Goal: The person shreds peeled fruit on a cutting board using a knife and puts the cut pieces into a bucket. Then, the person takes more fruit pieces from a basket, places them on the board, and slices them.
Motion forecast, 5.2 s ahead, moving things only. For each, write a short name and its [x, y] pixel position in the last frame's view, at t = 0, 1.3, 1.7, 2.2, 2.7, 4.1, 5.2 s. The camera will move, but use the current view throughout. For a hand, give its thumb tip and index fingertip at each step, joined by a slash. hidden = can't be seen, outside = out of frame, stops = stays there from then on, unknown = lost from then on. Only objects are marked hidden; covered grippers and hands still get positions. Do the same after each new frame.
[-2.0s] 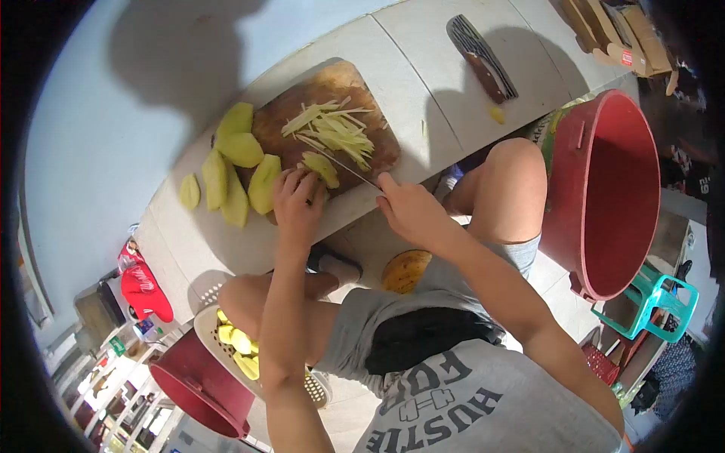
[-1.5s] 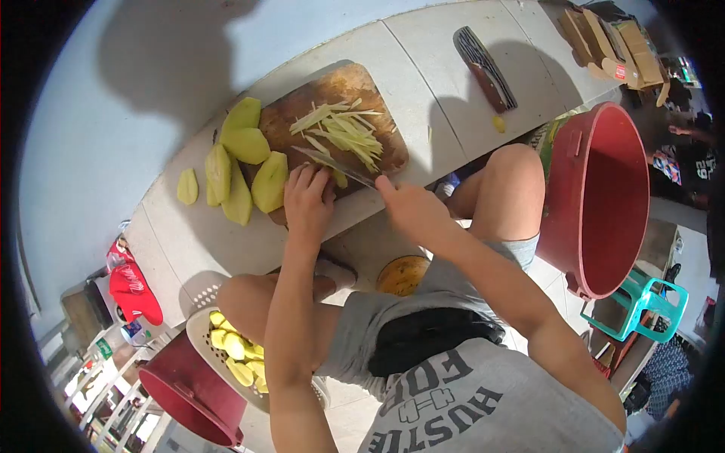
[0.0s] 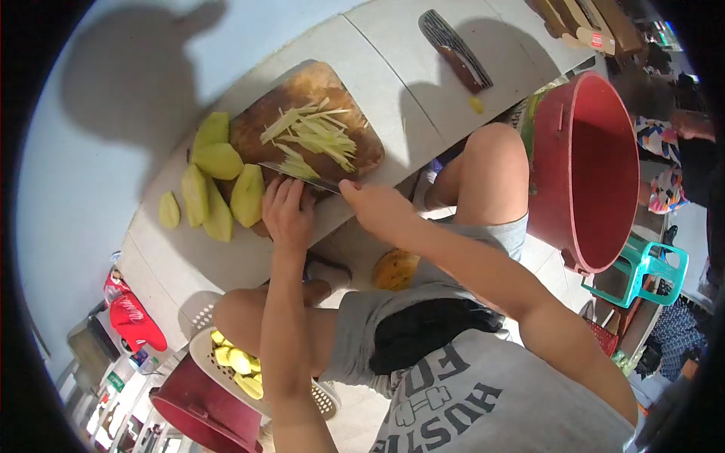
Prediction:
kitchen knife with red handle: [321, 183] [324, 192] [332, 196] [325, 193] [324, 191] [332, 197] [321, 185]
stack of pale green fruit slices: [299, 177] [305, 185] [307, 186] [305, 185] [296, 197] [309, 186] [306, 182]
left hand: [305, 192]/[301, 179] [303, 197]/[303, 187] [304, 199]/[304, 188] [306, 198]/[306, 186] [300, 210]/[281, 193] [312, 194]/[300, 185] [315, 190]/[302, 180]
right hand: [360, 206]/[354, 192] [362, 215]/[359, 203] [367, 220]/[364, 209] [355, 219]/[352, 205] [357, 213]/[352, 198] [360, 222]/[365, 211] [344, 210]/[347, 200]

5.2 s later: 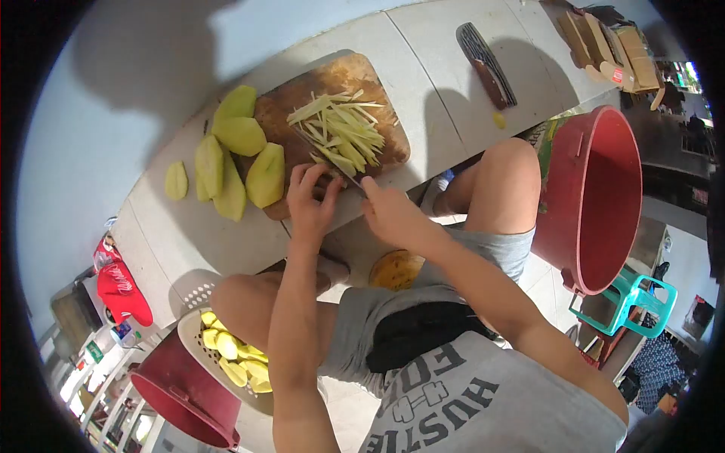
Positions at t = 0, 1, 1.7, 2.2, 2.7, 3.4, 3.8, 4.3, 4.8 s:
kitchen knife with red handle: [346, 176] [361, 172] [341, 178] [351, 190] [343, 187] [345, 195] stops
left hand: [338, 179]/[328, 167] [338, 203]/[334, 183] [330, 196]/[333, 185] [330, 198]/[335, 185] [329, 200]/[340, 178] [329, 202]/[336, 188] [332, 203]/[337, 189] [329, 205]/[333, 194] [328, 205]/[330, 193]
right hand: [366, 204]/[370, 194] [384, 202]/[385, 190] [381, 202]/[373, 187] [391, 213]/[385, 202] [377, 209]/[371, 196] [380, 219]/[374, 205] [374, 218]/[369, 204] [374, 220]/[372, 210] [368, 223]/[367, 210]

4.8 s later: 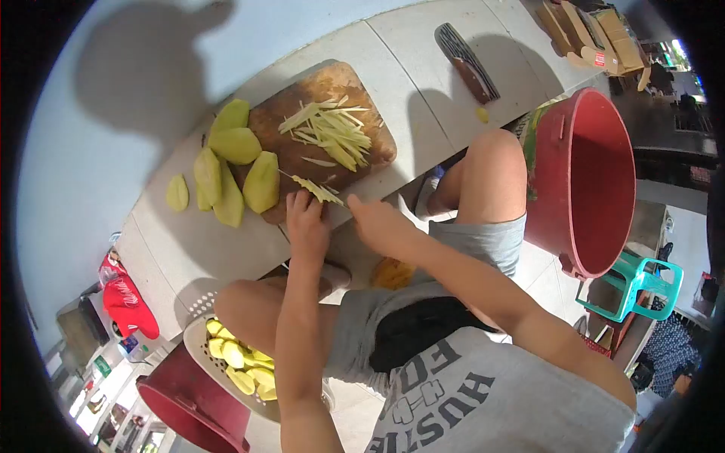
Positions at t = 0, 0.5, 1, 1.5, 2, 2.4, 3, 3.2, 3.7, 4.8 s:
kitchen knife with red handle: [332, 198] [352, 157] [373, 141] [418, 123] [377, 106] [361, 144] [390, 137] [395, 144] [608, 165] [609, 197]
pile of shredded fruit: [331, 131] [331, 131] [331, 131] [331, 131] [330, 131] [327, 131] [359, 107] [357, 113] [555, 104] hidden
left hand: [321, 206]/[323, 195] [320, 170]/[313, 157] [353, 185]/[369, 147] [329, 173]/[294, 134] [347, 155]/[291, 127] [349, 154]/[306, 109] [357, 128]/[329, 75] [348, 138]/[321, 83] [530, 125]/[529, 49] [533, 105]/[537, 88]
right hand: [360, 221]/[359, 209] [368, 186]/[371, 173] [399, 162]/[398, 143] [440, 152]/[440, 139] [396, 134]/[402, 126] [376, 159]/[381, 150] [390, 148]/[390, 141] [382, 153]/[384, 146] [565, 169]/[564, 156] [596, 216]/[599, 211]

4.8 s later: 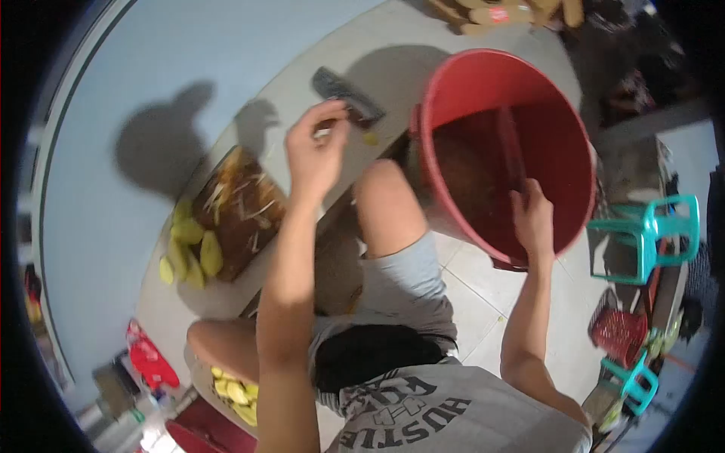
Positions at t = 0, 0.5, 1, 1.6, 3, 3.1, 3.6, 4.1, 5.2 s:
kitchen knife with red handle: [515, 164] [504, 166] [488, 114] [296, 140] [304, 151] stops
small bunch of leftover fruit strips: [240, 204] [253, 210] [240, 219] [241, 219] [247, 254] [249, 259] [247, 262] [249, 270] hidden
left hand: [341, 124]/[341, 105] [238, 191]/[215, 184] [249, 256]/[222, 235] [240, 229]/[223, 212] [240, 259]/[250, 247] [242, 257]/[252, 245] [234, 255]/[250, 241] [241, 258]/[255, 248] [230, 206]/[228, 200]
right hand: [516, 192]/[522, 184] [509, 191]/[514, 185] [487, 167]/[495, 151] [305, 166]/[312, 146] [250, 264]/[241, 255] [251, 268]/[243, 260] [244, 250]/[238, 235] [250, 278]/[241, 269] [513, 182]/[514, 176]

